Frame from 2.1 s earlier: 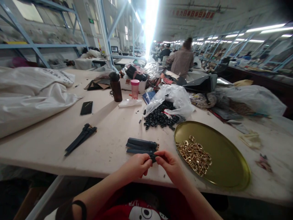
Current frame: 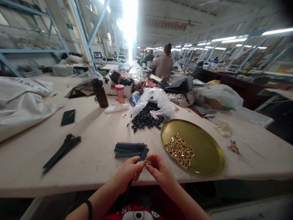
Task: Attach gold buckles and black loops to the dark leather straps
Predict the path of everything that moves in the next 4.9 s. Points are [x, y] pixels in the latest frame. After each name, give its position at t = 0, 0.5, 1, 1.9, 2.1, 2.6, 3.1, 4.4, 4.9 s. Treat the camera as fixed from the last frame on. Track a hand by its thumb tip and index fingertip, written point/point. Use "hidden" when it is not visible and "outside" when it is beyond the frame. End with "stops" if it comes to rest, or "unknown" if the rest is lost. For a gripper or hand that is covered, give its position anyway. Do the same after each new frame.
dark leather strap: [142, 156] [141, 156] [143, 161] [147, 168] [148, 166] [141, 155] [139, 148] [145, 157] [146, 156]
gold buckle: [148, 162] [147, 161] [145, 160] [142, 166] [141, 167] [143, 153] [144, 142] hidden hidden
left hand: [148, 161]/[144, 164] [146, 159]/[142, 164] [146, 164]/[146, 170] [145, 168]/[144, 176] [145, 170]/[142, 178] [143, 158]/[144, 153] [141, 148]/[140, 153] unknown
right hand: [147, 166]/[148, 161] [145, 163]/[146, 159] [147, 159]/[147, 158] [147, 170]/[146, 170] [145, 169]/[146, 169] [148, 145]/[145, 150] [153, 125]/[153, 126] [152, 154]/[150, 153] [154, 150]/[144, 153]

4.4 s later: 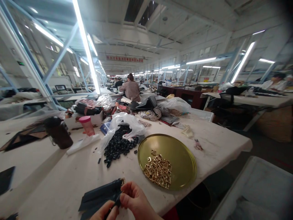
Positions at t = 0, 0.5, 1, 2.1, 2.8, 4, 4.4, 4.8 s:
dark leather strap: [114, 206] [117, 203] outside outside outside outside outside outside
small black loop: [119, 200] [120, 202] outside outside outside outside outside outside
right hand: [121, 199]/[122, 196] [126, 190]/[117, 199] [118, 218]/[119, 217] outside outside outside outside outside

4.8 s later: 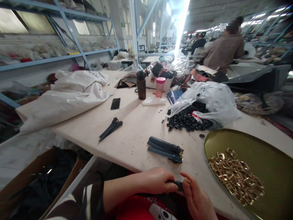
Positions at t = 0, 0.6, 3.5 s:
dark leather strap: [175, 184] [171, 148] hidden
gold buckle: [186, 181] [182, 152] hidden
left hand: [177, 190]/[171, 193] [163, 155]/[170, 144] [83, 152]/[84, 146]
right hand: [183, 185]/[178, 175] [185, 154]/[183, 148] unknown

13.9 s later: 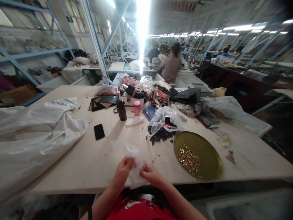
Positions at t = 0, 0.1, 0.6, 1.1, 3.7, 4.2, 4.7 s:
clear plastic bag: [135, 166] [130, 165] [139, 164] [131, 162] hidden hidden [183, 165]
left hand: [133, 159]/[135, 160] [126, 155]/[128, 158] [122, 162]/[123, 159] [124, 159]/[124, 153] unknown

